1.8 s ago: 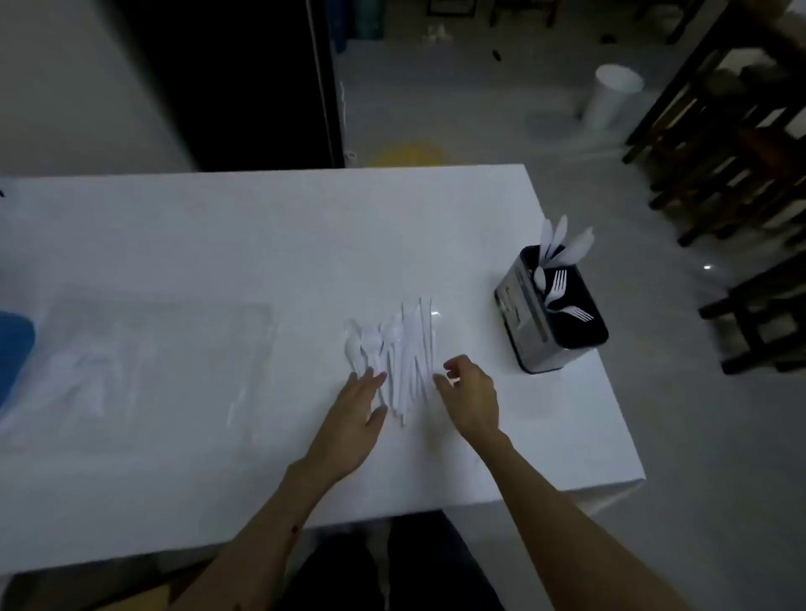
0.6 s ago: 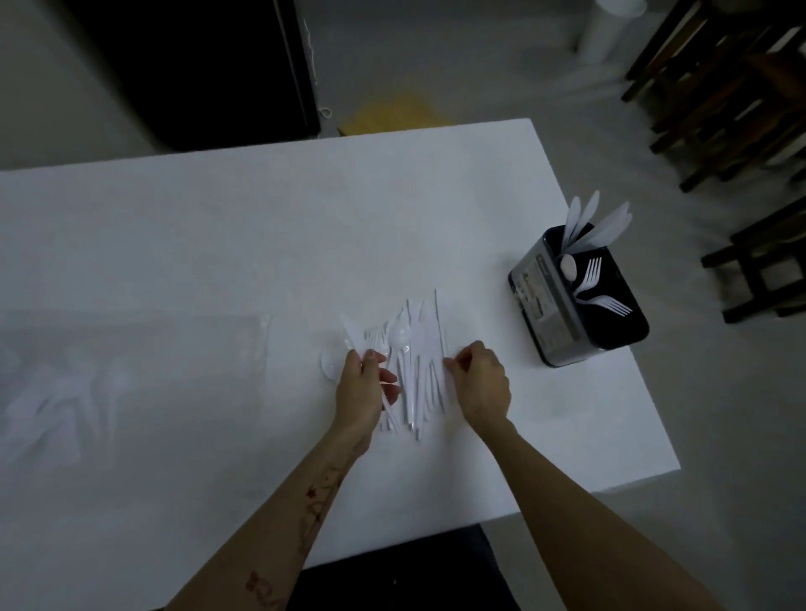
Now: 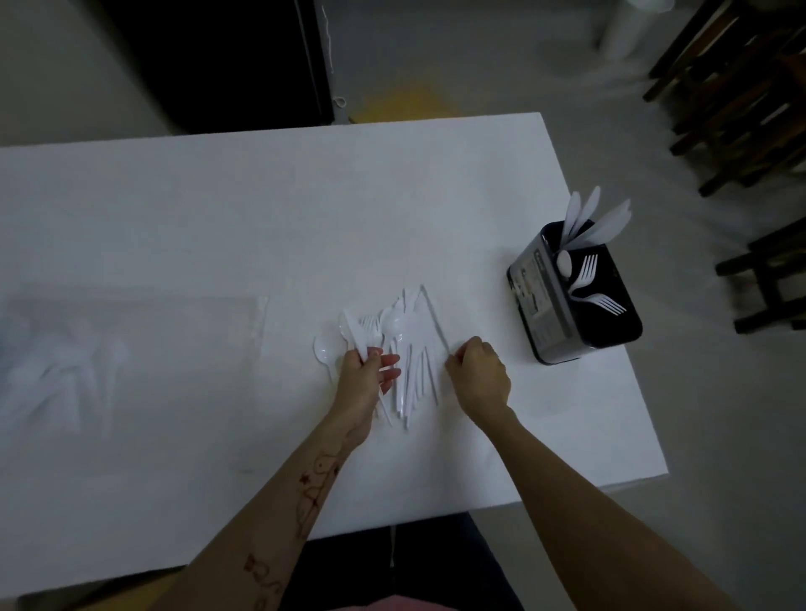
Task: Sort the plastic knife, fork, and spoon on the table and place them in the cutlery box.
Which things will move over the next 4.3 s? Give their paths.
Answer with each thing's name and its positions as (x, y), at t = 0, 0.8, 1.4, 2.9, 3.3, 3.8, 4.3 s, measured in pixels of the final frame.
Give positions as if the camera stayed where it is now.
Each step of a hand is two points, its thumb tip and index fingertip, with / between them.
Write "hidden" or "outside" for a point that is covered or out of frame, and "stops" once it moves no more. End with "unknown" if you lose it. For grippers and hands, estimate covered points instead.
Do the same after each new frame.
bunch of white plastic knives: (364, 353) (361, 360) (372, 361) (393, 365) (382, 369) (391, 368) (390, 364)
left hand: (372, 349)/(380, 349) (361, 358)/(369, 350) (379, 353)/(383, 352) (406, 350)/(402, 348) (394, 361)/(392, 358) (405, 357)/(396, 346) (398, 351)/(403, 350)
right hand: (456, 355)/(465, 358) (407, 372)/(423, 378) (439, 375)/(454, 374) (414, 398)/(423, 398) (440, 375)/(451, 378) (437, 383)/(443, 380) (421, 390)/(430, 391)

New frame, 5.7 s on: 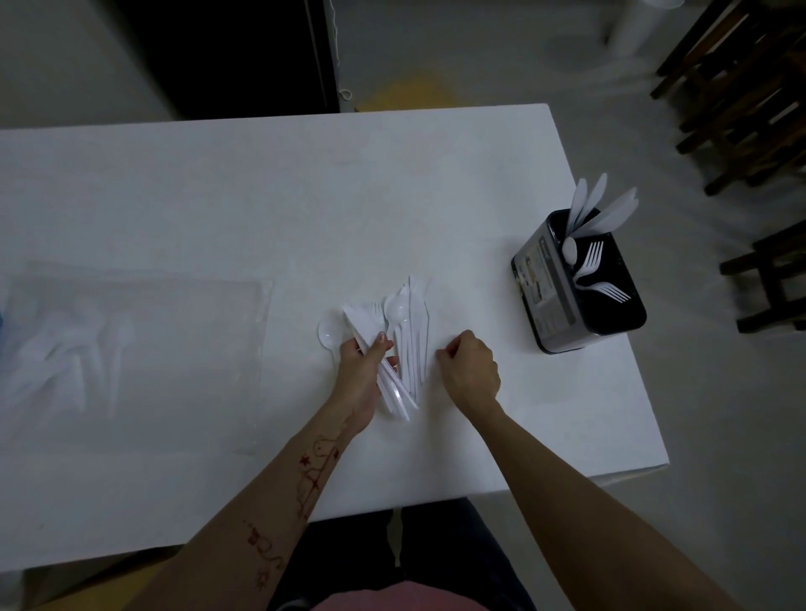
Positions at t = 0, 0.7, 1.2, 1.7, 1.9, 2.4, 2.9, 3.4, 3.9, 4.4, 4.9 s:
left hand: (384, 335)/(383, 333) (386, 344)/(377, 338) (386, 348)/(376, 343) (398, 337)/(391, 333) (388, 342)/(382, 339) (399, 330)/(394, 334) (389, 344)/(380, 337) (395, 347)/(389, 340) (395, 340)/(385, 336) stops
right hand: (444, 347)/(454, 350) (435, 355)/(437, 357) (422, 358)/(432, 361) (411, 355)/(419, 367) (416, 359)/(433, 361) (410, 370)/(412, 374) (433, 348)/(438, 350) (438, 345)/(446, 346) (432, 348)/(436, 349) (433, 344)/(446, 347) (438, 342)/(439, 345)

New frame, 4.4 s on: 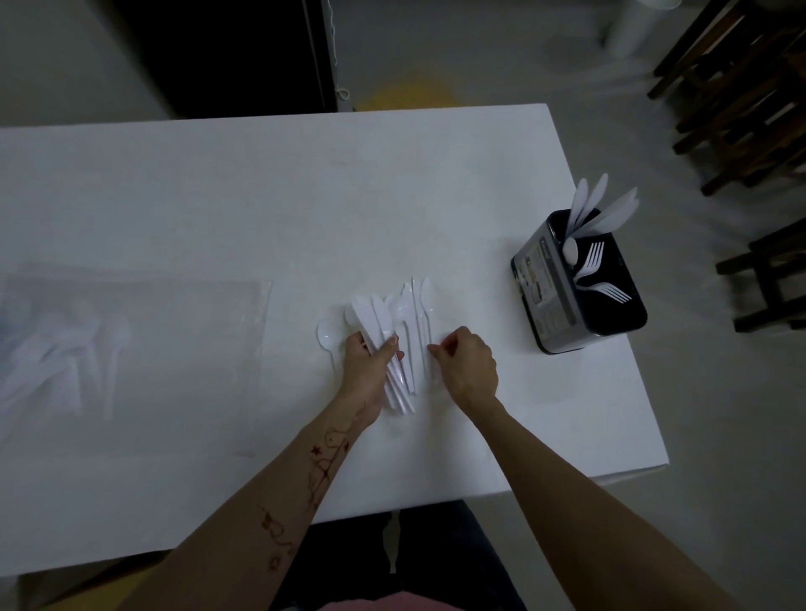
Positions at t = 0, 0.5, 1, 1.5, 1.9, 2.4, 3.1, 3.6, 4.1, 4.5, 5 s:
bunch of white plastic knives: (383, 350) (384, 351) (377, 352) (381, 352) (405, 338) (534, 146) (561, 156) (579, 205) (590, 209) stops
left hand: (396, 338)/(385, 332) (397, 338)/(386, 333) (390, 340)/(379, 335) (395, 333)/(389, 333) (422, 325)/(410, 323) (555, 137)/(544, 124) (582, 147)/(560, 136) (588, 214)/(576, 200) (575, 212)/(556, 194) (387, 332)/(386, 308) (371, 363)/(379, 341)
right hand: (433, 344)/(446, 348) (438, 342)/(439, 346) (427, 347)/(439, 353) (434, 360)/(444, 364) (438, 375)/(443, 376) (650, 214)/(646, 206) (635, 223)/(626, 216) (627, 226)/(612, 215) (623, 226)/(617, 204) (428, 344)/(432, 336) (414, 357)/(420, 363)

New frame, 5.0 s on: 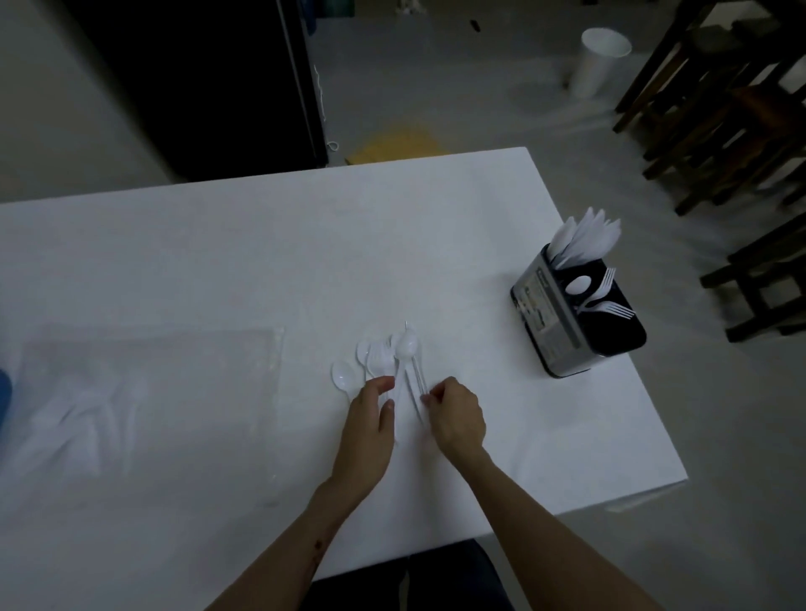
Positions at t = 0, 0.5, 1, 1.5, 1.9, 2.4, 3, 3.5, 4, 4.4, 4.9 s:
small bunch of white plastic knives: hidden (390, 378) (371, 392) (381, 389) (382, 392) (379, 395) (383, 396) (351, 403) (345, 410) (331, 415) (344, 417)
white plastic knife: hidden hidden (428, 361) (443, 362) (442, 363) (447, 364) (430, 371) hidden hidden hidden hidden
bunch of white plastic forks: hidden hidden hidden hidden hidden hidden hidden (384, 380) (384, 380) (388, 375) (411, 374)
left hand: (389, 400)/(395, 378) (391, 362)/(398, 369) (368, 379)/(382, 381) (380, 379)/(391, 379) (380, 380)/(392, 379) (377, 383)/(390, 381) (385, 378)/(392, 380) (347, 387)/(350, 383) (342, 398)/(348, 392) (331, 404)/(336, 397) (343, 400)/(347, 397)
right hand: (428, 392)/(434, 396) (418, 392)/(419, 403) (440, 388)/(448, 388) (455, 394)/(463, 387) (451, 395)/(464, 390) (455, 401)/(465, 395) (441, 390)/(449, 388) (408, 391)/(421, 382) (424, 384)/(439, 372) (394, 400)/(408, 401) (425, 389)/(437, 390)

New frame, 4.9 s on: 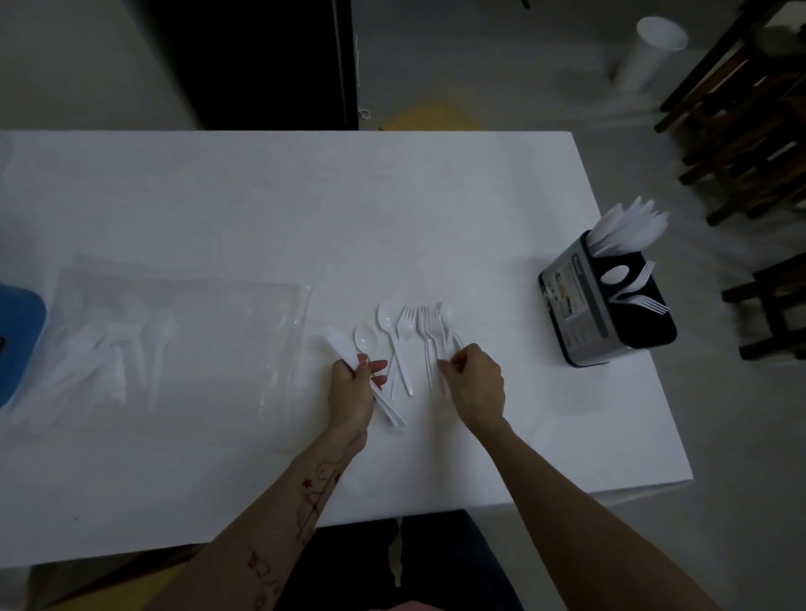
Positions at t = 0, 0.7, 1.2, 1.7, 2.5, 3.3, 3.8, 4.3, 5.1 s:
small bunch of white plastic knives: (365, 377) (561, 196) (619, 213) (633, 224) hidden hidden hidden hidden hidden
bunch of white plastic spoons: hidden hidden hidden hidden hidden (360, 357) (366, 356) (387, 357) (395, 359)
left hand: (364, 361)/(368, 359) (562, 201)/(562, 190) (606, 223)/(609, 221) (572, 262)/(590, 231) (381, 367)/(360, 373) (377, 348)/(375, 348) (371, 351)/(381, 358) (398, 342)/(401, 348) (398, 342)/(405, 345)
right hand: (445, 360)/(456, 364) (625, 264)/(616, 256) (665, 245)/(657, 232) (656, 255)/(648, 230) (402, 380)/(416, 376) (395, 389)/(392, 389) (453, 360)/(458, 363) (431, 364)/(437, 366) (472, 353)/(482, 352)

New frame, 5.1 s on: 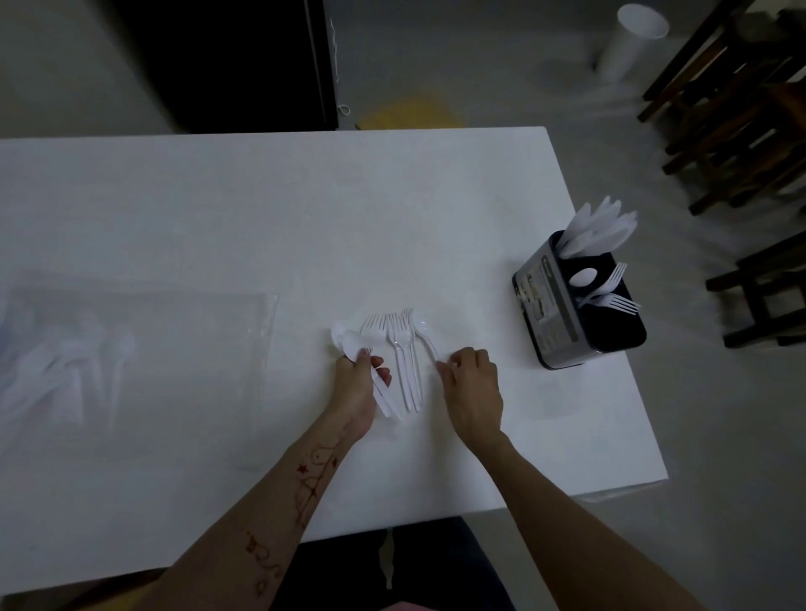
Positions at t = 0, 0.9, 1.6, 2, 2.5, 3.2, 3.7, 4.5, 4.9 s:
bunch of white plastic spoons: (364, 369) (361, 375) (358, 374) (336, 379) (333, 377) (542, 209) (556, 237) (610, 267) (622, 260)
white plastic fork: (373, 335) (373, 335) (373, 335) (373, 335) (388, 346) hidden hidden (438, 348) hidden
bunch of white plastic forks: (404, 354) (404, 354) (403, 352) (436, 344) (447, 346) stops
left hand: (367, 351)/(375, 354) (367, 362)/(369, 361) (367, 365)/(363, 361) (344, 372)/(340, 368) (336, 368)/(341, 364) (536, 199)/(556, 203) (551, 228)/(566, 226) (584, 294)/(576, 251) (437, 320)/(441, 300)
right hand: (443, 360)/(454, 359) (443, 368)/(452, 366) (400, 374)/(412, 376) (433, 368)/(445, 363) (397, 392)/(387, 362) (593, 278)/(575, 273) (634, 279)/(612, 261) (627, 275)/(617, 253) (528, 293)/(522, 283)

